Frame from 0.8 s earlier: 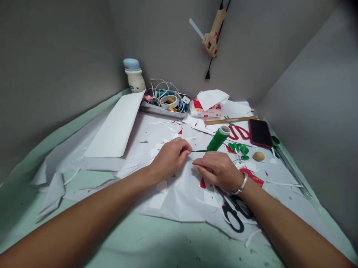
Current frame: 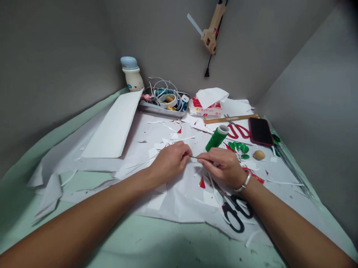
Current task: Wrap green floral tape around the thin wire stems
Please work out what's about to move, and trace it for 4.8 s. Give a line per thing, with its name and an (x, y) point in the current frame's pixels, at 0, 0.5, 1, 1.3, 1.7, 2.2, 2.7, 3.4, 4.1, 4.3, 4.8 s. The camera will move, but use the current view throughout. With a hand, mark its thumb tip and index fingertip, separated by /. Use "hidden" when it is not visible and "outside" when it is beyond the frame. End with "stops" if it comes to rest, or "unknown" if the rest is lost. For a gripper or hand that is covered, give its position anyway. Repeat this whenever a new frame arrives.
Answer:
thin wire stem with green wrapping: (194, 157) (199, 148) (206, 162) (197, 153) (206, 161) (202, 165) (197, 152) (199, 149) (201, 149) (195, 156) (205, 156)
left hand: (188, 157)/(192, 159) (189, 150)/(191, 152) (195, 161)/(198, 163) (187, 153)/(190, 155) (195, 160)/(198, 162) (191, 162)/(196, 164) (187, 152)/(190, 154) (188, 150)/(191, 152) (189, 149)/(192, 151) (187, 154)/(192, 157) (194, 155)/(198, 157)
right hand: (201, 161)/(197, 162) (196, 167)/(193, 168) (204, 154)/(199, 155) (197, 167)/(194, 166) (203, 154)/(199, 156) (204, 156)/(200, 156) (196, 168)/(193, 166) (195, 168)/(192, 168) (196, 166)/(193, 167) (199, 166)/(195, 164) (202, 157)/(197, 158)

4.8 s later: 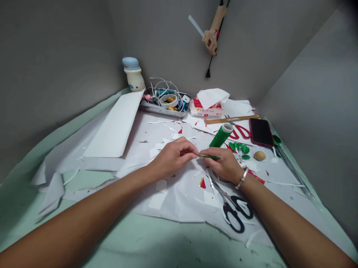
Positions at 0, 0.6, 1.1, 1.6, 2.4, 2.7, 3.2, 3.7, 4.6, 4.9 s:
thin wire stem with green wrapping: (206, 156) (206, 164) (195, 157) (202, 150) (198, 147) (204, 167) (198, 153) (203, 149) (204, 151) (201, 148)
left hand: (195, 155)/(198, 157) (195, 161)/(199, 164) (188, 157)/(193, 159) (191, 151)/(194, 152) (187, 149)/(189, 151) (193, 163)/(197, 166) (188, 154)/(192, 156) (194, 151)/(194, 151) (194, 153)/(196, 153) (192, 151)/(194, 151)
right hand: (202, 157)/(198, 158) (206, 151)/(202, 154) (201, 162)/(197, 162) (197, 165)/(194, 167) (196, 170)/(193, 169) (207, 152)/(203, 154) (197, 169)/(194, 168) (199, 162)/(195, 163) (200, 161)/(195, 164) (197, 166)/(195, 169)

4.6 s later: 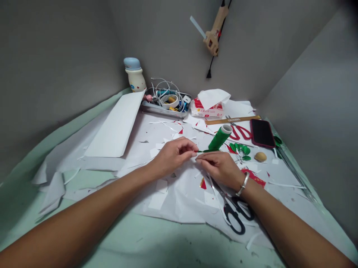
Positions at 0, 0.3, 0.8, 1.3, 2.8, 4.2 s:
thin wire stem with green wrapping: (205, 151) (202, 148) (202, 147) (201, 146) (205, 170) (200, 165)
left hand: (195, 154)/(197, 154) (192, 152)/(195, 151) (193, 152)/(195, 149) (193, 153)/(194, 148) (194, 167)/(199, 170) (192, 162)/(196, 165)
right hand: (200, 161)/(196, 164) (197, 166)/(195, 169) (198, 164)/(196, 167) (197, 165)/(198, 169) (206, 155)/(202, 157) (204, 160)/(200, 160)

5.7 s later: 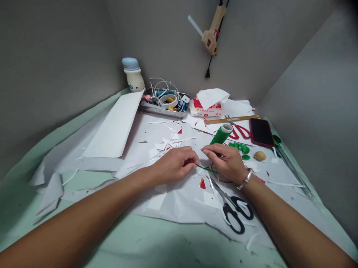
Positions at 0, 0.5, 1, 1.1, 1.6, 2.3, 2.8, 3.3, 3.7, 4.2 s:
thin wire stem with green wrapping: (205, 168) (194, 157) (200, 146) (198, 149) (205, 153) (205, 154) (206, 168) (196, 160) (202, 151) (206, 166)
left hand: (194, 165)/(199, 167) (188, 157)/(192, 159) (190, 149)/(191, 150) (187, 151)/(190, 153) (193, 153)/(195, 154) (194, 155)/(196, 156) (194, 163)/(199, 167) (189, 159)/(193, 162) (192, 152)/(194, 153) (196, 162)/(201, 164)
right hand: (207, 152)/(202, 154) (201, 165)/(196, 164) (196, 167)/(194, 169) (197, 170)/(193, 169) (200, 161)/(197, 165) (199, 161)/(196, 163) (206, 152)/(202, 154) (202, 162)/(197, 162) (197, 167)/(195, 168) (205, 154)/(201, 156)

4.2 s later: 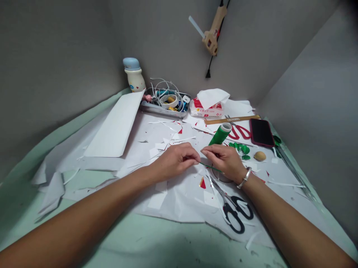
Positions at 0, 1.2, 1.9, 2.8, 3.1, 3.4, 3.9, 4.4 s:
thin wire stem with green wrapping: (206, 165) (201, 167) (202, 168) (206, 166) (205, 155) (198, 155) (196, 153) (192, 131)
left hand: (196, 162)/(201, 164) (191, 162)/(196, 165) (192, 164)/(197, 166) (194, 163)/(199, 164) (193, 155)/(196, 157) (187, 155)/(192, 157) (186, 151)/(191, 153) (180, 137)/(183, 137)
right hand: (205, 154)/(201, 155) (204, 157)/(200, 158) (205, 157)/(200, 158) (204, 154)/(200, 156) (199, 163)/(196, 165) (199, 166)/(194, 165) (201, 161)/(197, 161) (204, 159)/(200, 159)

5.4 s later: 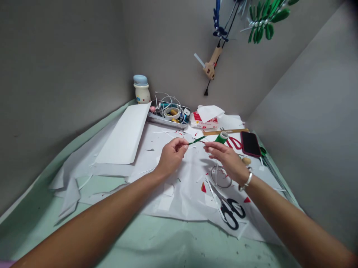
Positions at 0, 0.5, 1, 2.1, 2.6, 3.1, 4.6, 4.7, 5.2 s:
thin wire stem with green wrapping: (196, 141) (195, 144) (198, 160) (203, 168) (198, 152) (206, 154) (204, 154) (202, 152) (205, 164)
left hand: (188, 147)/(188, 146) (188, 149)/(189, 149) (191, 159)/(195, 161) (194, 163)/(198, 166) (190, 153)/(192, 154) (196, 155)/(198, 156) (195, 155)/(197, 156) (193, 153)/(194, 153) (197, 162)/(199, 164)
right hand: (208, 149)/(205, 144) (191, 160)/(187, 161) (201, 154)/(197, 155) (205, 156)/(200, 156) (197, 168)/(193, 169) (202, 159)/(198, 160) (201, 162)/(197, 163) (198, 167)/(194, 169) (205, 156)/(201, 157)

